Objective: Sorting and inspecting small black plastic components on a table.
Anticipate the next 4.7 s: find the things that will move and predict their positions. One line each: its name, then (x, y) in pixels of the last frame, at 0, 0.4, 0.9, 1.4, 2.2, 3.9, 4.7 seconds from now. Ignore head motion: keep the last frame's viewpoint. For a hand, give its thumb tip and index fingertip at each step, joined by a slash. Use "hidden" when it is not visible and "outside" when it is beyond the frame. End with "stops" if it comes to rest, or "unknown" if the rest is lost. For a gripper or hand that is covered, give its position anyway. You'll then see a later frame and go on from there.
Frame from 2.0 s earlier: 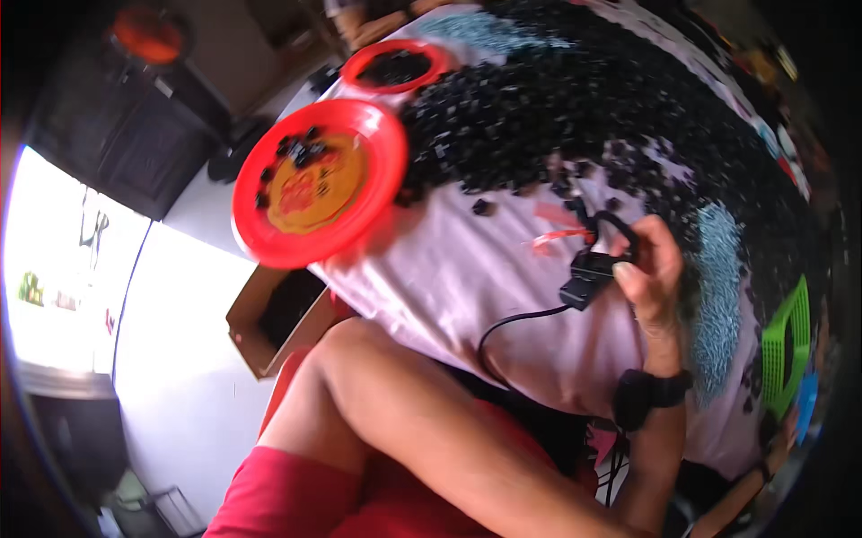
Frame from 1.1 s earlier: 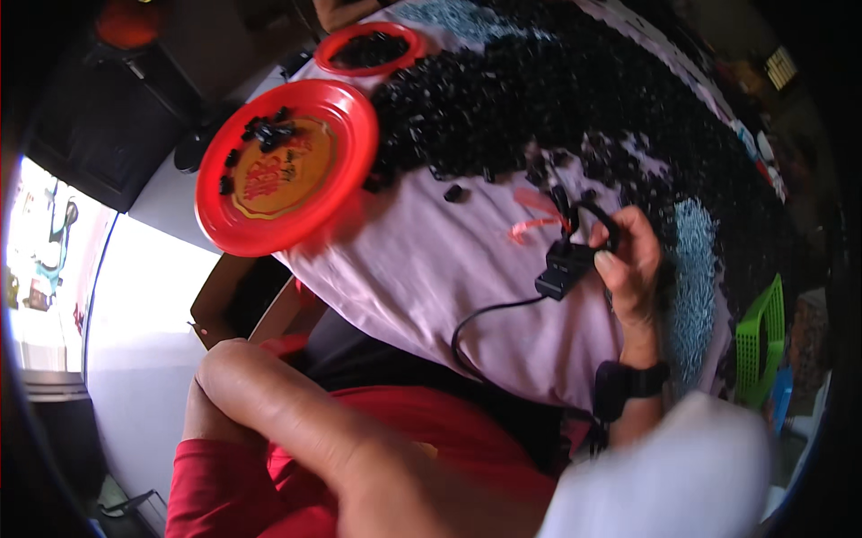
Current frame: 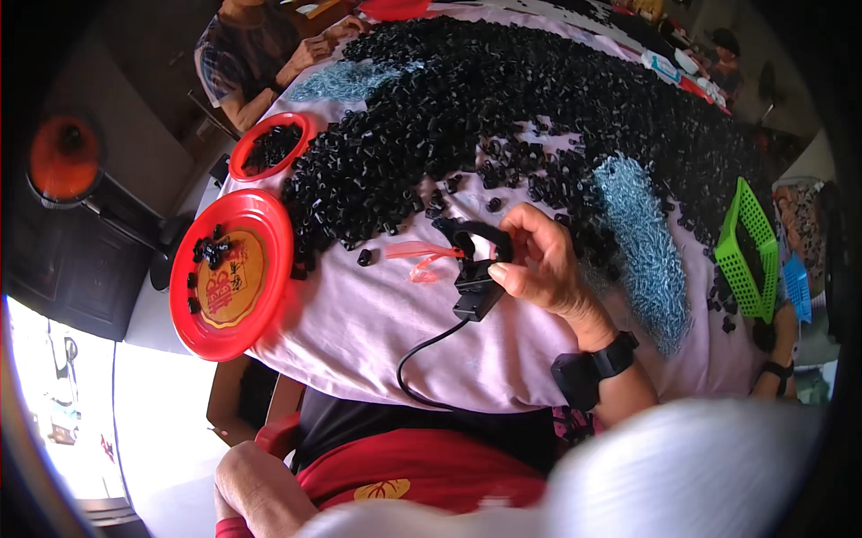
black strap-on camera device: (478, 282) (479, 293) (522, 260) (547, 255) (531, 293) (440, 323) (408, 297)
white tissue: (673, 477) outside (223, 380) (323, 360) hidden hidden hidden
left hand: (193, 276)/(258, 255) (168, 261)/(213, 246) (195, 368)/(216, 361) (289, 315)/(288, 312) (296, 341)/(297, 343) (442, 356)/(462, 285) (420, 316)/(420, 226)
right hand: (492, 270)/(502, 245) (495, 276)/(506, 253) (551, 240)/(539, 211) (574, 233)/(559, 207) (548, 256)/(563, 239) (471, 368)/(478, 323) (484, 310)/(498, 271)

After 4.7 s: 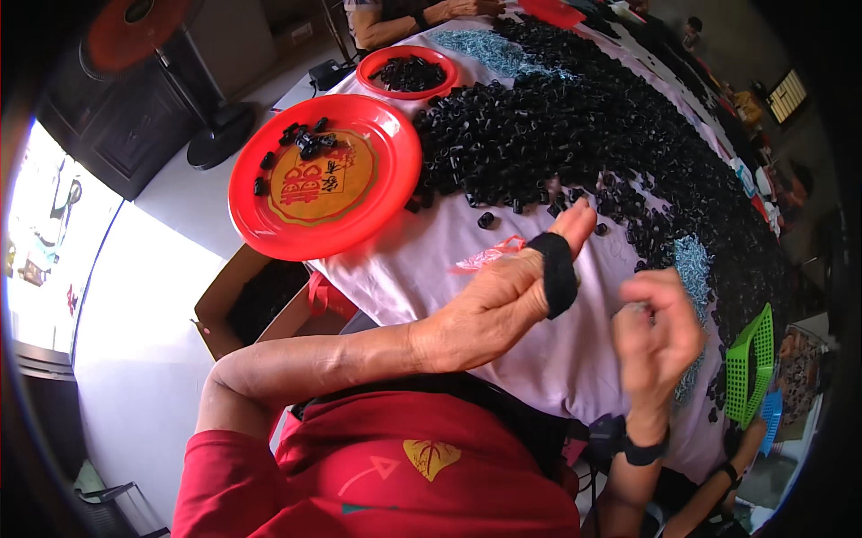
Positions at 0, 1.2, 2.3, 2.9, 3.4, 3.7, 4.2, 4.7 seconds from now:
black strap-on camera device: (554, 274) (568, 285) (560, 279) (515, 277) (510, 271) (511, 284) (511, 294) (487, 327)
left hand: (566, 295)/(583, 220) (587, 302)/(636, 218) (642, 209)/(656, 144) (641, 136)/(635, 132) (541, 88)/(566, 87) (529, 65)/(534, 50) (572, 120)/(577, 114) (543, 134)/(562, 120)
right hand: (614, 311)/(629, 286) (552, 339)/(561, 334) (548, 322)/(550, 308) (525, 321)/(528, 296) (520, 306)/(530, 246) (506, 315)/(526, 276) (515, 315)/(522, 299) (512, 344)/(506, 296)

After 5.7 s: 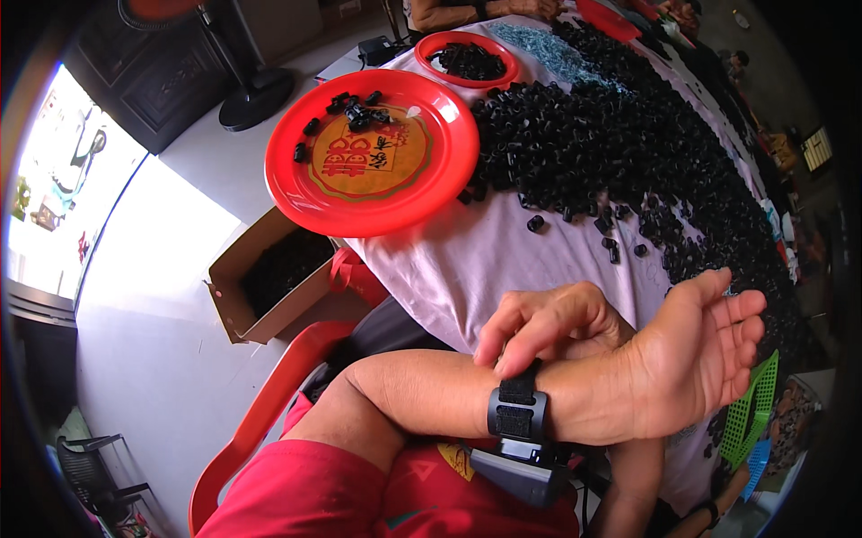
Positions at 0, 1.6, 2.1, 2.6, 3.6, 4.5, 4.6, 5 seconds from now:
black strap-on camera device: (519, 447) (496, 390) (504, 425) (501, 434) (470, 289) (493, 304) (494, 305) hidden
left hand: (726, 271)/(750, 297) (705, 218)/(715, 257) (770, 338)/(753, 388) (745, 395)/(722, 442) (622, 217)/(619, 210) (600, 195)/(621, 210) (600, 195)/(623, 211) (589, 169)/(617, 190)
right hand: (557, 335)/(550, 316) (548, 365)/(562, 339) (540, 356)/(510, 335) (538, 330)/(523, 337) (635, 260)/(638, 254) (518, 330)/(503, 257) (520, 330)/(505, 257) (625, 257)/(626, 226)

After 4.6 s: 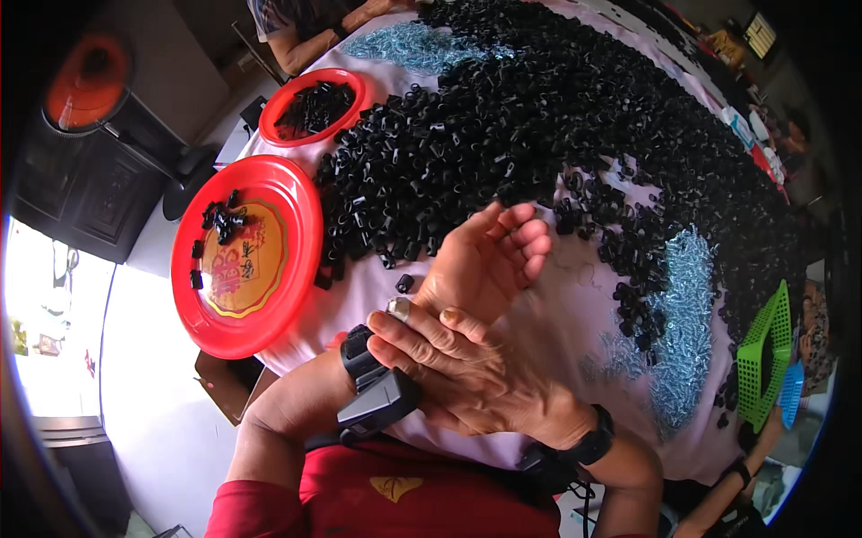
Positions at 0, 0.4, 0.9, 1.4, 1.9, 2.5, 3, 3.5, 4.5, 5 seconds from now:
left hand: (495, 204)/(529, 215) (460, 188)/(504, 201) (504, 260)/(512, 246) (576, 339)/(582, 334) (572, 307)/(567, 293) (574, 303)/(572, 303) (580, 297)/(583, 313) (578, 298)/(576, 305) (580, 302)/(573, 307) (558, 283)/(565, 319)
right hand: (410, 406)/(377, 336) (531, 284)/(522, 248) (600, 242)/(596, 227) (620, 266)/(623, 267) (599, 282)/(602, 286) (592, 299)/(592, 297) (594, 295)/(593, 290) (599, 295)/(595, 290) (594, 288)/(594, 289) (592, 286)/(595, 279)

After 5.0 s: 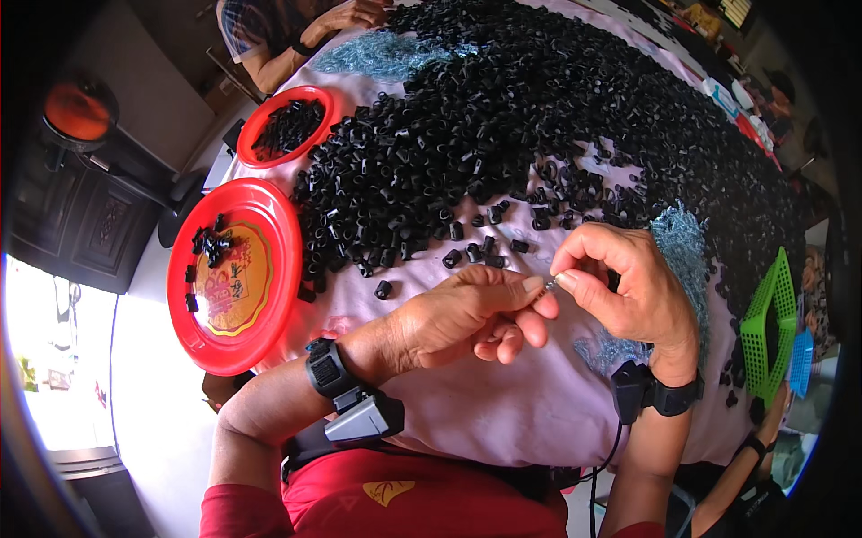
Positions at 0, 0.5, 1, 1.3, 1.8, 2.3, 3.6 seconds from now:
small metal spring clip: (551, 284) (580, 283) (533, 285) (544, 266) (522, 257) hidden hidden
small black plastic piece: (494, 262) (494, 262) (494, 262) (506, 282) (506, 256) stops
left hand: (531, 274)/(543, 310) (538, 284)/(517, 327) (489, 259)/(493, 271) (499, 295)/(509, 272) (493, 250)/(515, 245) (500, 254)/(520, 253) (498, 256)/(512, 254)
right hand: (566, 274)/(568, 267) (584, 286)/(592, 275) (544, 283)/(546, 279) (556, 269)/(553, 262) (534, 262)/(532, 249) (542, 245)/(525, 223) (516, 253)/(511, 234)

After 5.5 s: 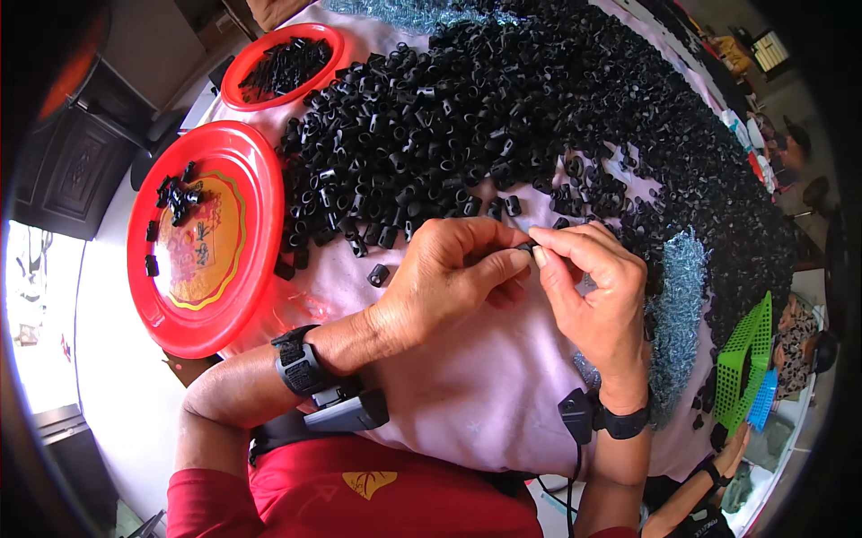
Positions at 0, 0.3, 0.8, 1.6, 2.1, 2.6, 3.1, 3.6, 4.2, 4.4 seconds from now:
small black plastic piece: (527, 250) (532, 249) (537, 255) (520, 222) hidden hidden hidden hidden hidden hidden
small black plastic piece: hidden hidden hidden hidden hidden (535, 244) (535, 244) (534, 246) (530, 255) (533, 264)
small metal spring clip: hidden hidden hidden hidden hidden hidden (553, 306) (561, 256) (544, 257) (541, 263)
left hand: (520, 257)/(519, 255) (520, 239)/(527, 253) (523, 234)/(542, 252) (510, 229)/(534, 261) (246, 177)/(296, 176) (487, 245)/(504, 226) (494, 226)/(500, 203) (519, 250)/(529, 232) (522, 268)/(531, 246) (521, 280)/(530, 259)
right hand: (550, 250)/(542, 234) (522, 276)/(528, 225) (529, 273)/(532, 220) (533, 267)/(553, 198) (535, 259)/(528, 228) (585, 247)/(581, 235) (564, 301)/(571, 294) (574, 266)/(570, 255) (569, 261)/(560, 251) (564, 266)/(555, 255)

